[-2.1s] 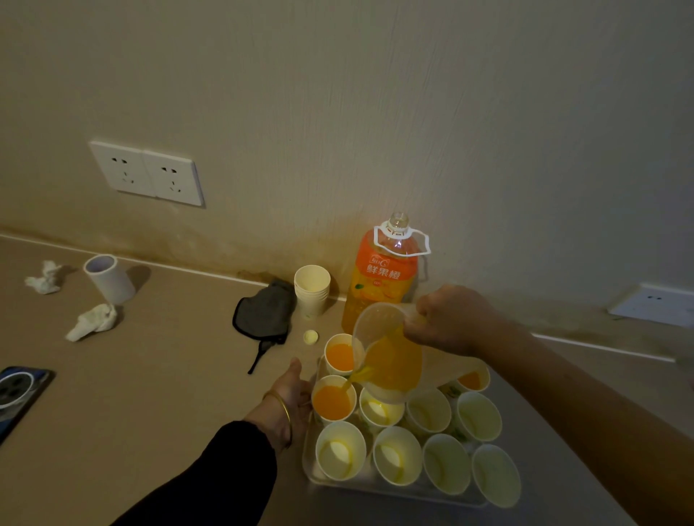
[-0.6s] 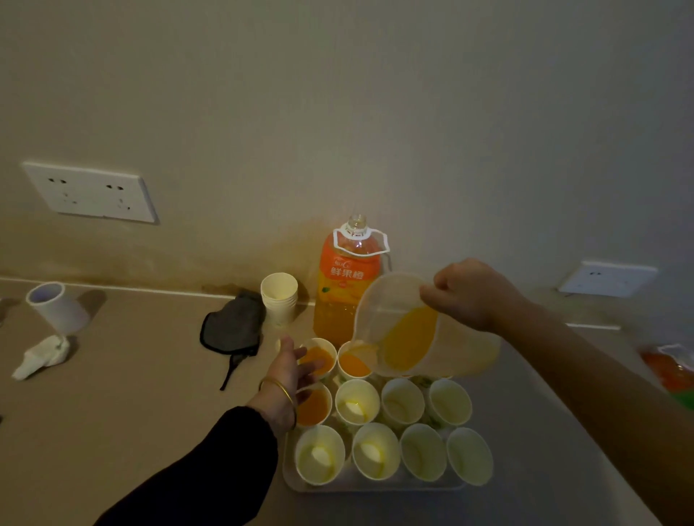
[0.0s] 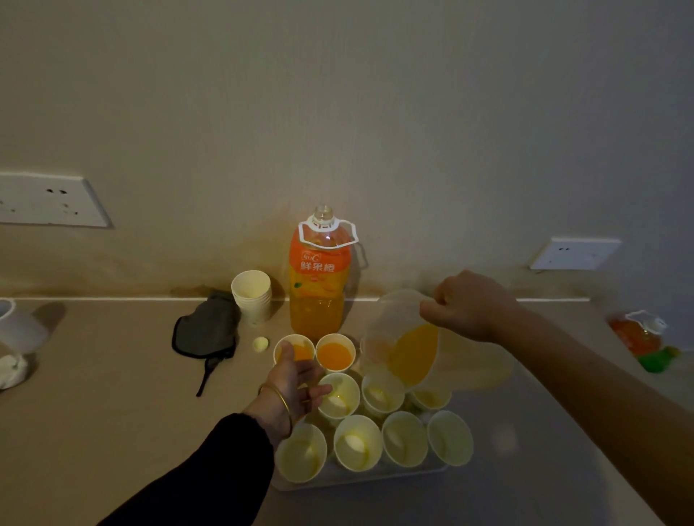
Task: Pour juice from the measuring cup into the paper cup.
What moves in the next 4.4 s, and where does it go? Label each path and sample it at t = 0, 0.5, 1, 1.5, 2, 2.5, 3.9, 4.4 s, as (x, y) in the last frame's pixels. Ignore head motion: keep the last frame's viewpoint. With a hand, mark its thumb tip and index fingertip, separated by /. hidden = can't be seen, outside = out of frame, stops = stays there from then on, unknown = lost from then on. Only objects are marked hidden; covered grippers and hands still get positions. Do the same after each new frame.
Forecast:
clear plastic measuring cup: (432, 347) (427, 353) (423, 355) stops
right hand: (420, 307)/(455, 314) (404, 316)/(442, 323) (396, 314)/(435, 323) (399, 320)/(432, 325) (394, 316)/(432, 321) stops

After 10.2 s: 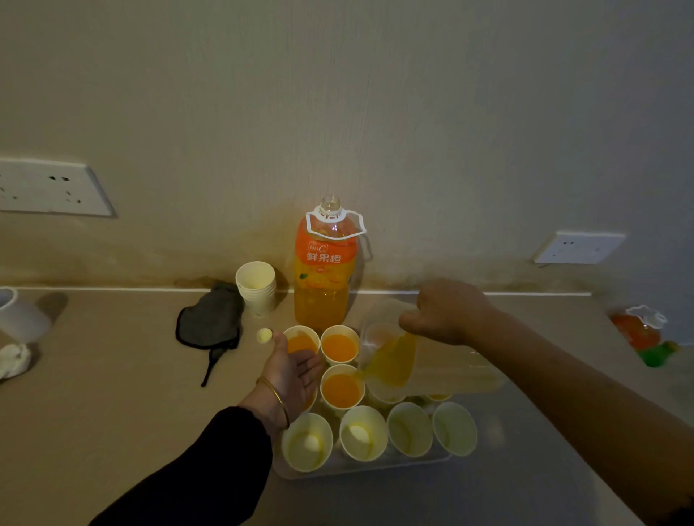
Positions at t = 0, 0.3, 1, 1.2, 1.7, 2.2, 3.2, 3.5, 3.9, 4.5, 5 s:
clear plastic measuring cup: (428, 352) (428, 352) (430, 353) (430, 351) (451, 341) (482, 355) (470, 356) stops
left hand: (279, 328)/(318, 354) (280, 328)/(318, 354) (284, 328)/(324, 353) (288, 329)/(327, 353) (314, 319)/(348, 346) (330, 322)/(361, 348) (333, 320)/(365, 343) (336, 320)/(368, 343) (342, 320)/(373, 342) (338, 321)/(371, 341) (354, 350)/(364, 345)
right hand: (397, 312)/(431, 318) (398, 312)/(432, 319) (399, 310)/(432, 317) (401, 305)/(436, 316) (430, 293)/(470, 310) (455, 306)/(493, 316) (438, 313)/(474, 323) stops

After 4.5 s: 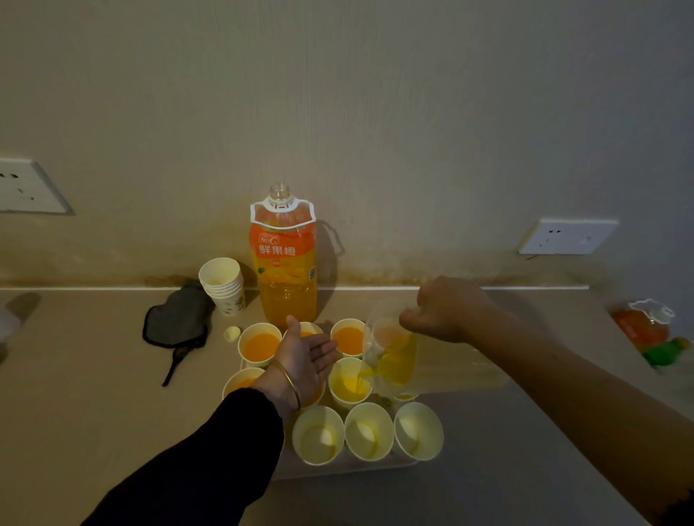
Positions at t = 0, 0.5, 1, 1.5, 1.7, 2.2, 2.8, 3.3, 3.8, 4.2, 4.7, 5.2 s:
left hand: (293, 316)/(333, 338) (312, 347)/(321, 342) (305, 341)/(311, 341) (296, 339)/(290, 347) (299, 340)/(292, 348) (297, 341)/(297, 344) (297, 344)/(298, 344) (296, 344)/(299, 342) (297, 344)/(300, 342) (298, 343)/(300, 342) (302, 342)/(296, 346) (303, 344)/(298, 347)
right hand: (396, 306)/(432, 316) (394, 306)/(430, 315) (390, 305)/(426, 314) (388, 305)/(422, 311) (387, 307)/(420, 311) (387, 308)/(420, 313) (387, 308)/(420, 312) (384, 308)/(419, 313) (384, 308)/(418, 312) (386, 308)/(423, 314) (382, 308)/(413, 308) (381, 305)/(415, 308)

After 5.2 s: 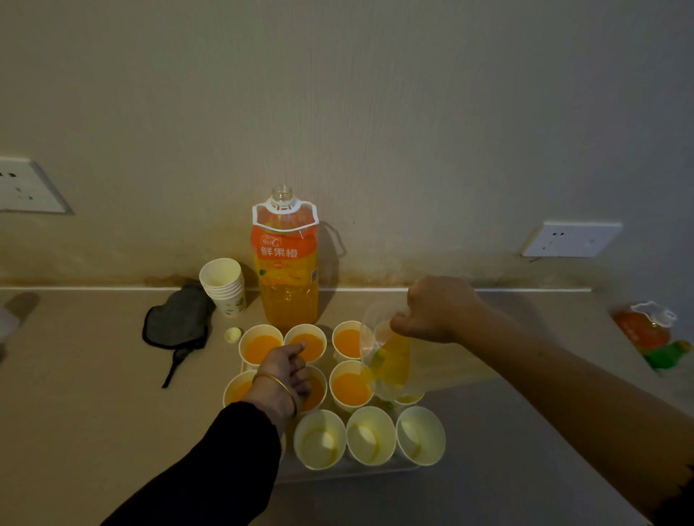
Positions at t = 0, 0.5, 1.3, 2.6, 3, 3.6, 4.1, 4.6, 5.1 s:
clear plastic measuring cup: (427, 349) (429, 348) (427, 350) (428, 350) (438, 345) (483, 358) (486, 365) (481, 365) (477, 361)
left hand: (305, 347)/(300, 350) (305, 347)/(301, 349) (303, 347)/(301, 351) (306, 348)/(301, 352) (319, 334)/(331, 340) (346, 331)/(371, 343) (345, 337)/(364, 346) (339, 346)/(342, 353) (335, 346)/(337, 352)
right hand: (384, 309)/(419, 312) (387, 309)/(420, 310) (385, 311)/(418, 311) (383, 312)/(419, 314) (409, 297)/(443, 310) (459, 310)/(495, 322) (448, 317)/(472, 322) (441, 319)/(460, 318) (435, 316)/(457, 315)

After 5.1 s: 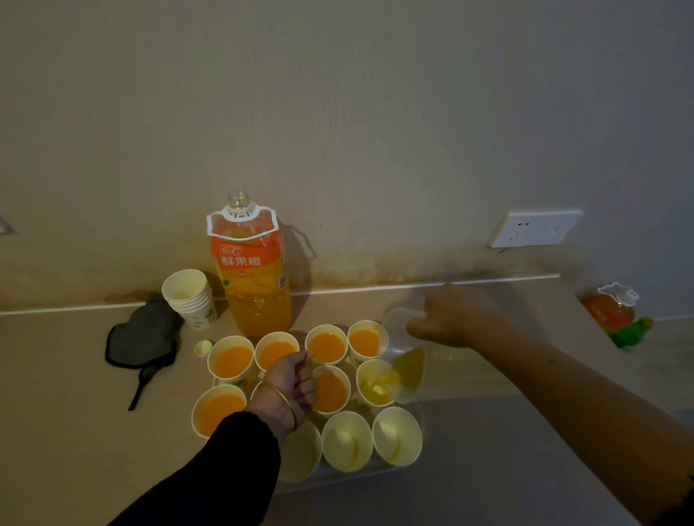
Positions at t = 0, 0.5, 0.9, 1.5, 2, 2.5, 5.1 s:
left hand: (307, 353)/(308, 360) (306, 355)/(304, 361) (306, 355)/(307, 361) (305, 358)/(302, 363) (303, 357)/(303, 362) (299, 357)/(302, 364) (213, 353)/(211, 361)

